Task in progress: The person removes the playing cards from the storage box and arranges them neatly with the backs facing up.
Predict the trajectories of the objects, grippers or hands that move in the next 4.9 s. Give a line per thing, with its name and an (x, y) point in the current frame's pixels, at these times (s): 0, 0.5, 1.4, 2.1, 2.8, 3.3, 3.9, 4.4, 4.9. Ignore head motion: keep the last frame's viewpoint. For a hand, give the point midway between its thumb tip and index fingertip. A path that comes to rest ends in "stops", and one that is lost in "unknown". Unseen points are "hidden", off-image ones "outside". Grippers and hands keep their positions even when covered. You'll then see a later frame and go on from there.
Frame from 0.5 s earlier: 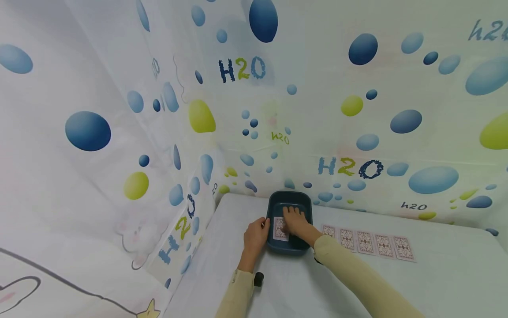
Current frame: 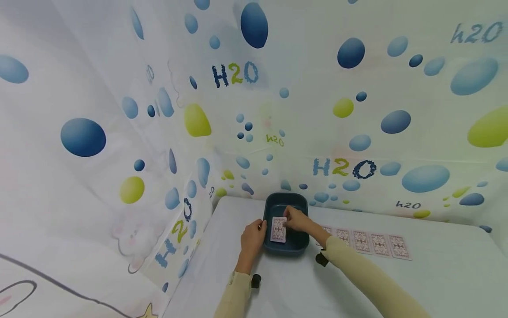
red-backed playing card: (279, 229) (313, 226) (411, 248) (422, 247) stops
right hand: (278, 221) (313, 215) (404, 234) (415, 235) (411, 234) (351, 212) (277, 223) (272, 229) (272, 225)

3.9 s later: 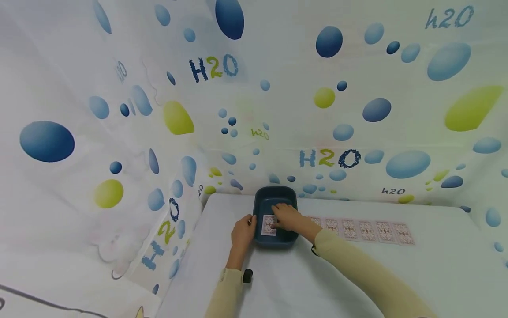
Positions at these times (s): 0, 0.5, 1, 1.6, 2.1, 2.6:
red-backed playing card: (269, 225) (267, 225) (268, 223) (270, 219) (295, 214) (349, 218)
right hand: (267, 218) (263, 224) (262, 220) (265, 212) (290, 207) (338, 209)

